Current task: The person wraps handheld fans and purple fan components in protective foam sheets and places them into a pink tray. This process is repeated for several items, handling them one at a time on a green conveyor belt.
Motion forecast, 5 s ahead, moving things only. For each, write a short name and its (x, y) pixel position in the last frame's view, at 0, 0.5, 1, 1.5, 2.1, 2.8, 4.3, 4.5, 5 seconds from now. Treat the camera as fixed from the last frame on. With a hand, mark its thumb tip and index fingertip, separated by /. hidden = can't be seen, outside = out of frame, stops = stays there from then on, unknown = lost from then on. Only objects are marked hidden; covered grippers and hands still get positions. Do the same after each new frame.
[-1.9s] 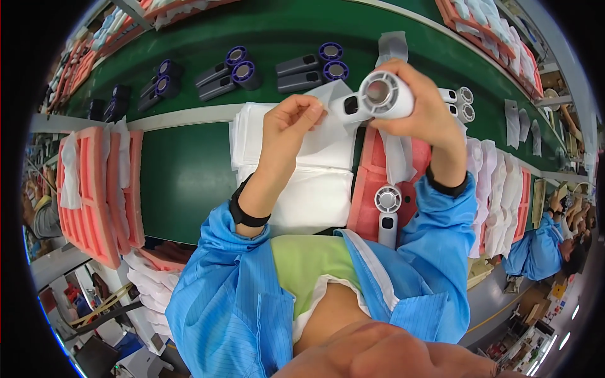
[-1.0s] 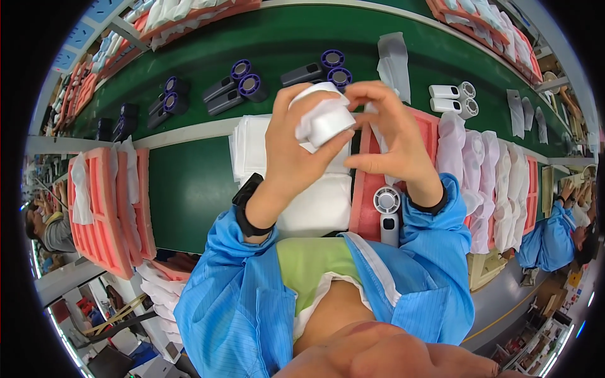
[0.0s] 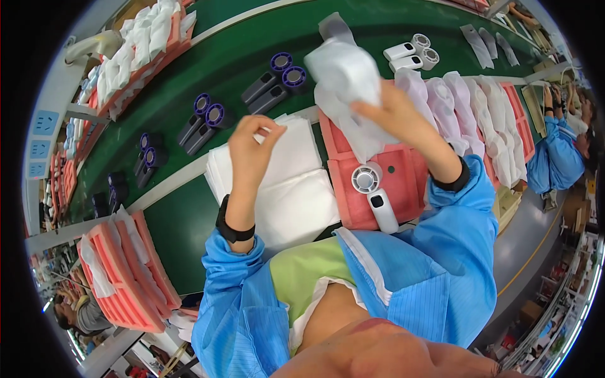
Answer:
white handheld fan: (347, 80) (334, 102) stops
white handheld fan: (415, 62) (414, 63) (397, 50) (258, 154) (276, 106) (283, 115) (399, 99) stops
white handheld fan: (407, 48) (407, 48) (407, 48) (407, 48) (407, 48) (407, 48) (434, 51) (421, 47) (413, 28)
white foam sleeve: (348, 90) (339, 118) stops
white foam sleeve: hidden (267, 152) (279, 148) (239, 136) (276, 104) (280, 117) (400, 102) stops
white foam sleeve: hidden hidden hidden hidden hidden hidden hidden (250, 157) (274, 146)
left hand: (282, 133)/(272, 129) (296, 149)/(290, 146) (278, 143)/(274, 143) (229, 135)/(236, 130) (296, 148)/(280, 129) (305, 149)/(276, 135) (292, 145)/(287, 141) (280, 153)/(275, 152) (269, 141)/(266, 140)
right hand: (351, 117)/(346, 97) (428, 60)/(434, 54) (419, 55)/(417, 30) (284, 162)/(253, 119) (287, 126)/(281, 65) (311, 139)/(307, 96) (441, 48)/(446, 36) (432, 55)/(435, 39) (433, 32)/(431, 17)

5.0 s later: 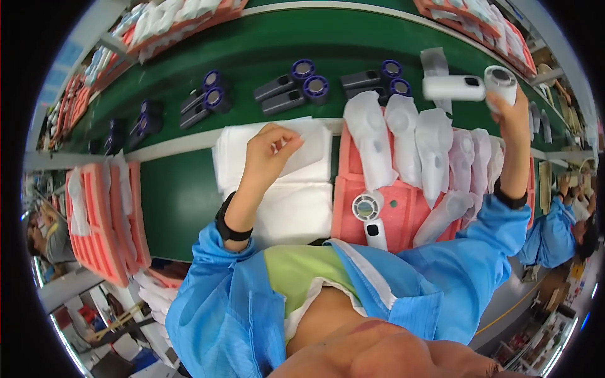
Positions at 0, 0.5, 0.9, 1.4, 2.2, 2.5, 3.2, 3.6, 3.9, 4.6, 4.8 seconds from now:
white handheld fan: (471, 87) (298, 143) (319, 106) (309, 151) (405, 204) (392, 207) stops
gray and purple handheld fan: (381, 92) (381, 92) (381, 92) (381, 92) (381, 92) (381, 92) (426, 82) (334, 136) (315, 140) (298, 143) (285, 146)
white foam sleeve: (301, 146) (267, 124) (299, 97) (305, 151) (404, 208) (370, 224) stops
white foam sleeve: hidden hidden hidden hidden hidden (272, 152) (300, 152) (296, 153) (282, 125) (289, 131) (281, 141)
left hand: (300, 142)/(296, 139) (265, 128)/(271, 124) (321, 154)/(319, 136) (304, 184)/(284, 137) (316, 147)/(309, 139) (310, 153)/(303, 144) (304, 144)/(300, 143) (288, 142)/(288, 142) (280, 131)/(279, 130) (304, 152)/(290, 122) (293, 177)/(280, 137)
right hand: (486, 95)/(488, 80) (307, 155)/(294, 113) (322, 121)/(323, 66) (319, 184)/(315, 131) (396, 222)/(404, 203) (433, 149)/(444, 139) (436, 94)/(444, 67) (330, 164)/(330, 106) (312, 163)/(299, 112) (299, 166)/(315, 120) (311, 169)/(312, 124)

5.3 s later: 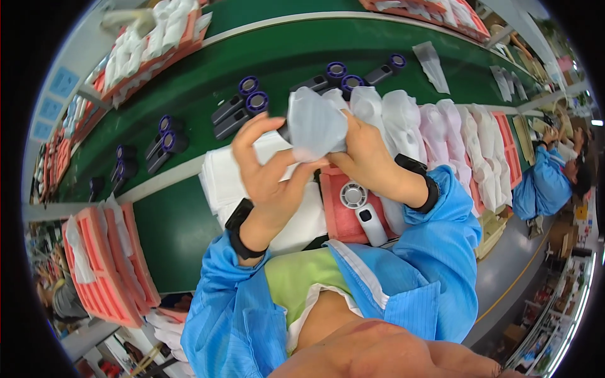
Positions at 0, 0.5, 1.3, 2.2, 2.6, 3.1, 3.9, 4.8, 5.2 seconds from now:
gray and purple handheld fan: (317, 125) (420, 60) hidden (412, 68) stops
gray and purple handheld fan: (387, 69) (387, 69) (372, 68) (295, 160) (273, 156) (270, 157) (265, 133) (304, 51) (304, 51)
gray and purple handheld fan: (321, 79) (321, 79) (321, 79) (321, 79) (321, 79) (321, 79) (321, 79) (321, 79) (322, 63)
white foam sleeve: (317, 125) (420, 60) hidden (412, 71) stops
white foam sleeve: hidden (257, 160) (279, 150) (262, 165) (250, 129) (278, 144) (266, 132) (304, 53) (304, 53)
white foam sleeve: hidden hidden hidden hidden hidden hidden hidden (235, 171) (266, 164)
left hand: (318, 157)/(302, 148) (297, 160)/(289, 152) (275, 145)/(274, 148) (253, 145)/(257, 150) (265, 139)/(267, 137) (301, 160)/(289, 129) (264, 162)/(244, 157) (278, 168)/(269, 164) (266, 159)/(261, 159)
right hand: (325, 157)/(327, 126) (415, 71)/(425, 68) (389, 76)/(390, 54) (333, 165)/(343, 123) (299, 164)/(281, 128) (302, 162)/(302, 111) (306, 155)/(304, 125) (350, 70)/(351, 64) (370, 64)/(370, 45)

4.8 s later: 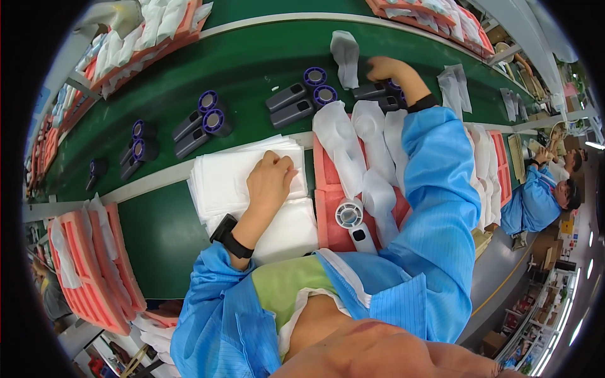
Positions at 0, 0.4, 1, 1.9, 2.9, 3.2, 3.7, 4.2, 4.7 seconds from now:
gray and purple handheld fan: (375, 89) (377, 78) (261, 212) (218, 245) (183, 136) (251, 79) (217, 92) stops
gray and purple handheld fan: (386, 103) (386, 103) (386, 103) (386, 103) (386, 103) (386, 103) (413, 102) (280, 157) (165, 226)
white foam sleeve: (251, 173) (286, 169) (249, 183) (196, 253) (218, 116) (255, 81) (220, 94) stops
white foam sleeve: hidden hidden hidden hidden hidden hidden (228, 176) (252, 174) (210, 151)
left hand: (297, 174)/(288, 169) (287, 164)/(282, 163) (264, 163)/(269, 161) (298, 196)/(289, 156) (250, 153)/(242, 145) (281, 185)/(272, 174) (270, 175)/(264, 171) (244, 165)/(243, 164) (213, 169)/(216, 169)
right hand: (370, 81)/(371, 75) (395, 80)/(396, 61) (303, 189)/(293, 146) (304, 205)/(300, 127) (277, 112)/(283, 94) (275, 81)/(288, 79) (424, 111)/(429, 98) (332, 150)/(331, 102) (254, 192)/(223, 147)

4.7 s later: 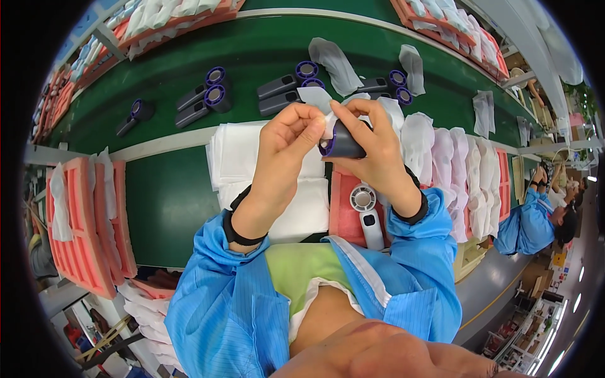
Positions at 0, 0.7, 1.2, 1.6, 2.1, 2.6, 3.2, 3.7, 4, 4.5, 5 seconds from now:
gray and purple handheld fan: (340, 138) (320, 115) (291, 121) (298, 105) (319, 84) (309, 91) (382, 26) (377, 46) stops
gray and purple handheld fan: (383, 82) (383, 82) (383, 82) (383, 82) (383, 82) (383, 82) (383, 82) (399, 85) (412, 71) (312, 115) (290, 110)
white foam sleeve: (320, 106) (313, 110) (294, 111) (303, 104) (329, 87) (310, 94) (380, 29) (378, 48) stops
white foam sleeve: hidden hidden hidden hidden hidden hidden hidden (255, 146) (286, 148) (289, 122) (278, 103)
left hand: (323, 120)/(324, 122) (331, 149)/(336, 139) (316, 141)/(309, 103) (282, 133)/(254, 109) (287, 136)/(262, 108) (315, 135)/(288, 115) (295, 145)/(290, 137) (292, 154)/(287, 152) (286, 145)/(283, 143) (287, 128)/(287, 129) (315, 155)/(322, 143)
right hand: (335, 156)/(333, 105) (332, 137)/(327, 93) (309, 155)/(323, 98) (319, 143)/(328, 108) (335, 130)/(344, 102) (334, 127)/(338, 98) (366, 46)/(379, 41) (410, 96)/(405, 80) (418, 70)/(428, 58) (318, 138)/(319, 89) (308, 132)/(305, 82)

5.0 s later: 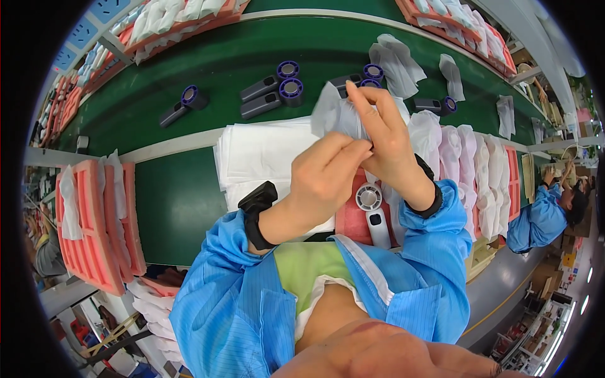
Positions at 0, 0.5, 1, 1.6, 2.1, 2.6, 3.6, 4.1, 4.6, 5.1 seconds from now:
gray and purple handheld fan: (350, 120) (321, 143) (338, 105) (361, 32) (351, 43) stops
gray and purple handheld fan: (436, 106) (436, 106) (436, 106) (436, 106) (449, 109) (399, 91) (380, 103) (352, 149) (327, 121) (301, 131)
white foam sleeve: (335, 112) (319, 130) (341, 103) (354, 33) (352, 45) stops
white foam sleeve: hidden hidden hidden (271, 143) (302, 144) (302, 136) (303, 142) (303, 145) (310, 101) (299, 121)
left hand: (357, 158)/(365, 147) (334, 172)/(334, 126) (332, 141)/(316, 129) (312, 156)/(308, 148) (306, 149)/(301, 147) (304, 136)/(298, 134) unknown
right hand: (347, 135)/(349, 89) (337, 164)/(337, 111) (345, 139)/(347, 107) (340, 51)/(346, 49) (453, 116)/(456, 109) (412, 92)/(408, 64) (387, 125)/(404, 95) (359, 174)/(365, 127) (328, 138)/(330, 86) (319, 155)/(329, 104)

